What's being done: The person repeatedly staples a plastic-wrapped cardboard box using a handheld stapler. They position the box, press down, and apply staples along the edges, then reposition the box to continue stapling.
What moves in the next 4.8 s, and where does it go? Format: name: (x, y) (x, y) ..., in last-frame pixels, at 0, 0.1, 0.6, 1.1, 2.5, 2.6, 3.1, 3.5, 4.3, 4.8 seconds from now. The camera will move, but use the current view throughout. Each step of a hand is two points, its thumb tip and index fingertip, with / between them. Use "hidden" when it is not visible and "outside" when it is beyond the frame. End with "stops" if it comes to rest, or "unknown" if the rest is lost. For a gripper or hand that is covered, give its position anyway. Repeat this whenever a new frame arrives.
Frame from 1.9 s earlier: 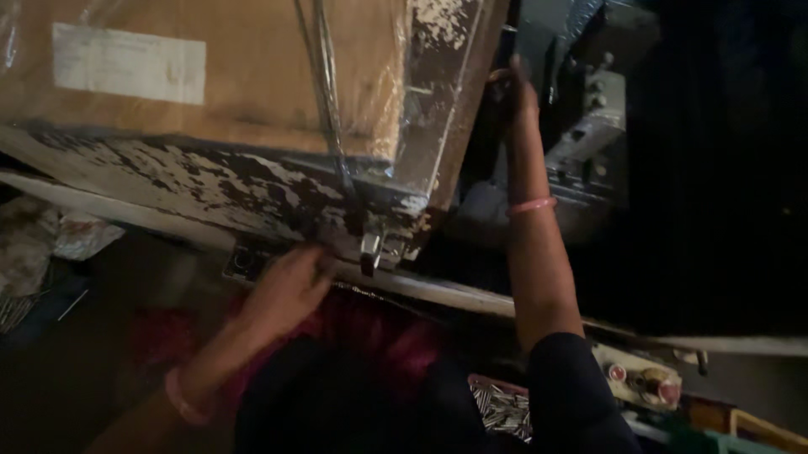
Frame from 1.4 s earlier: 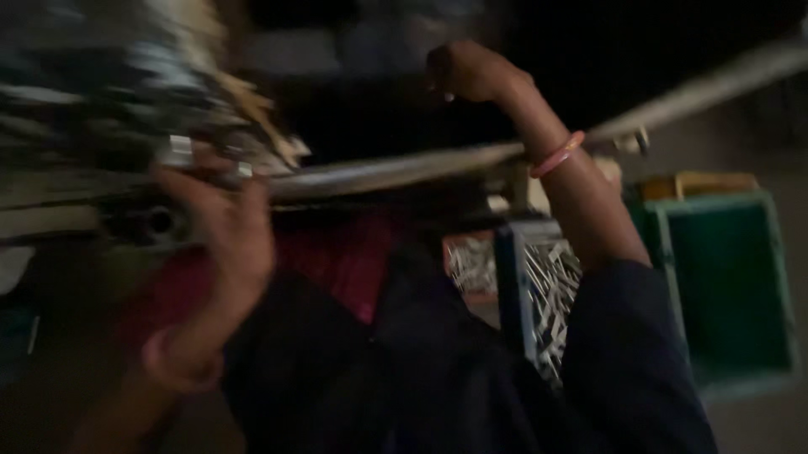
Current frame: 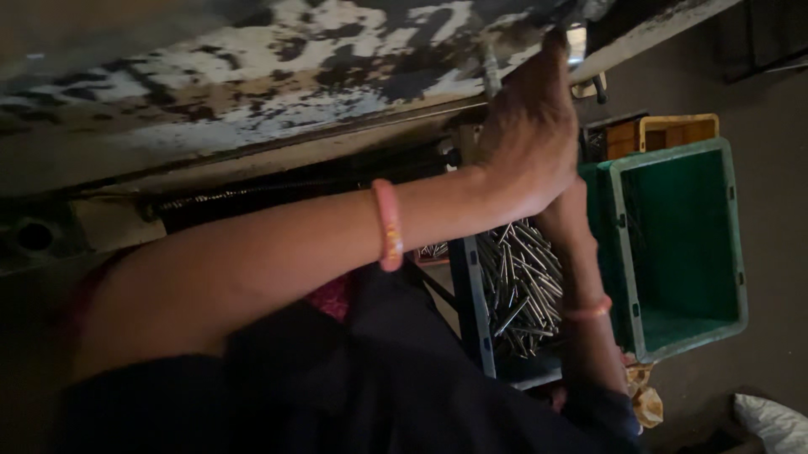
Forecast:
sliding machine door covered with plastic-wrapped cardboard: (240, 57) (244, 58) (205, 28) outside stops
left hand: (551, 129)/(549, 40) (560, 116)/(565, 47) (509, 130)/(553, 63) unknown
right hand: (529, 179)/(533, 164) (519, 168)/(525, 153) (561, 147)/(554, 137) outside outside outside outside outside outside outside

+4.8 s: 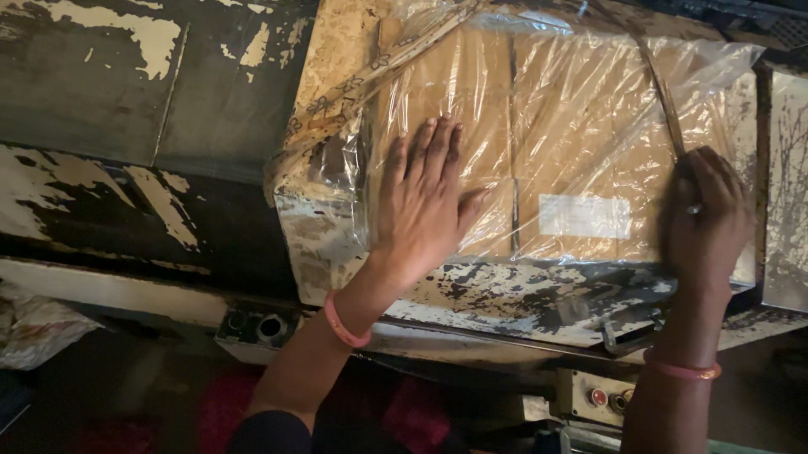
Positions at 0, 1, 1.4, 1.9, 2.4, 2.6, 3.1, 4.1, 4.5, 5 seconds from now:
sliding machine door covered with plastic-wrapped cardboard: (515, 185) (515, 185) (515, 185) (515, 185) (515, 185) (515, 185) (515, 185) (460, 182) (448, 179) (355, 160)
small steel pin: (694, 209) (693, 209) (694, 208) (697, 213) (706, 209) (704, 210) (702, 211) (708, 340) (693, 358) (668, 337)
left hand: (485, 190)/(450, 126) (487, 188)/(451, 125) (486, 189)/(451, 124) (488, 188)/(454, 124) (490, 187)/(455, 122) (489, 187)/(455, 122) (486, 188)/(456, 123) (638, 346)/(638, 317) (636, 328)/(641, 319) (573, 310)/(561, 308)
right hand: (693, 184)/(691, 164) (691, 187)/(689, 163) (691, 188)/(690, 164) (690, 186)/(692, 164) (700, 184)/(710, 153) (700, 184)/(710, 152) (703, 184)/(710, 153) (698, 347)/(701, 337) (713, 380)/(707, 368) (679, 350)/(674, 337)

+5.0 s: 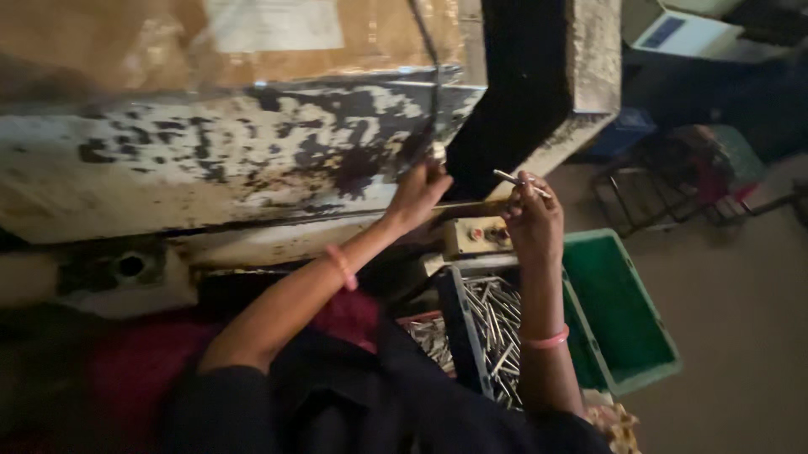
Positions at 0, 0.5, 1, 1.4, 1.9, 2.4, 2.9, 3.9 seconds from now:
sliding machine door covered with plastic-wrapped cardboard: (189, 63) outside outside outside outside outside (171, 118) (171, 118)
small steel pin: hidden hidden (321, 24) (326, 18) (341, 37) hidden hidden hidden
small steel pin: (519, 183) (371, 182) (353, 120) (341, 77) (327, 30) hidden hidden hidden
left hand: (447, 182)/(438, 184) (270, 208)/(271, 217) (278, 238)/(276, 246) (281, 238)/(277, 244) (280, 239)/(279, 247) (286, 240)/(284, 246) (150, 245)/(137, 245) (143, 303)/(137, 314)
right hand: (527, 190)/(523, 182) (379, 174)/(369, 172) (344, 51)/(342, 45) (335, 19)/(337, 15) (349, 23)/(336, 25) (330, 16)/(324, 20) (338, 29)/(326, 33) (315, 18)/(306, 27)

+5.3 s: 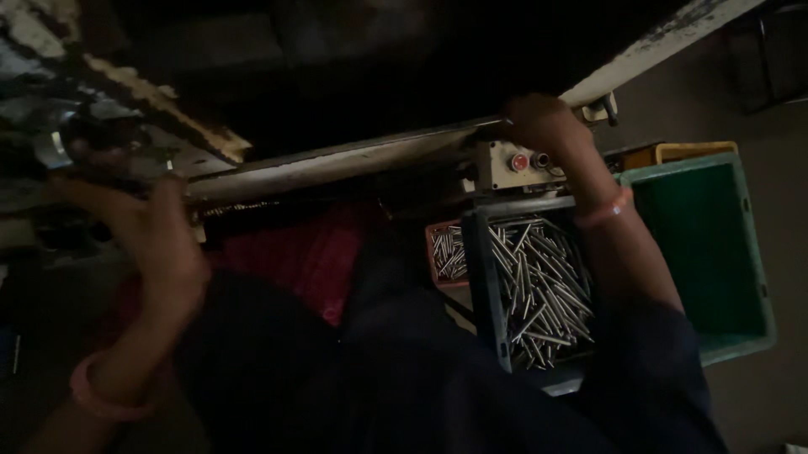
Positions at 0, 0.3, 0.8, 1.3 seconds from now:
sliding machine door covered with plastic-wrapped cardboard: (69, 82) (135, 93) (209, 63) outside
small steel pin: (502, 121) (533, 106) (604, 72) (721, 15)
left hand: (178, 188)/(68, 169) (321, 181)/(220, 144) (504, 169)/(469, 84) (524, 138)/(559, 66)
right hand: (496, 128)/(506, 126) (511, 165)/(532, 150) (625, 173)/(636, 184) (709, 52)/(724, 40)

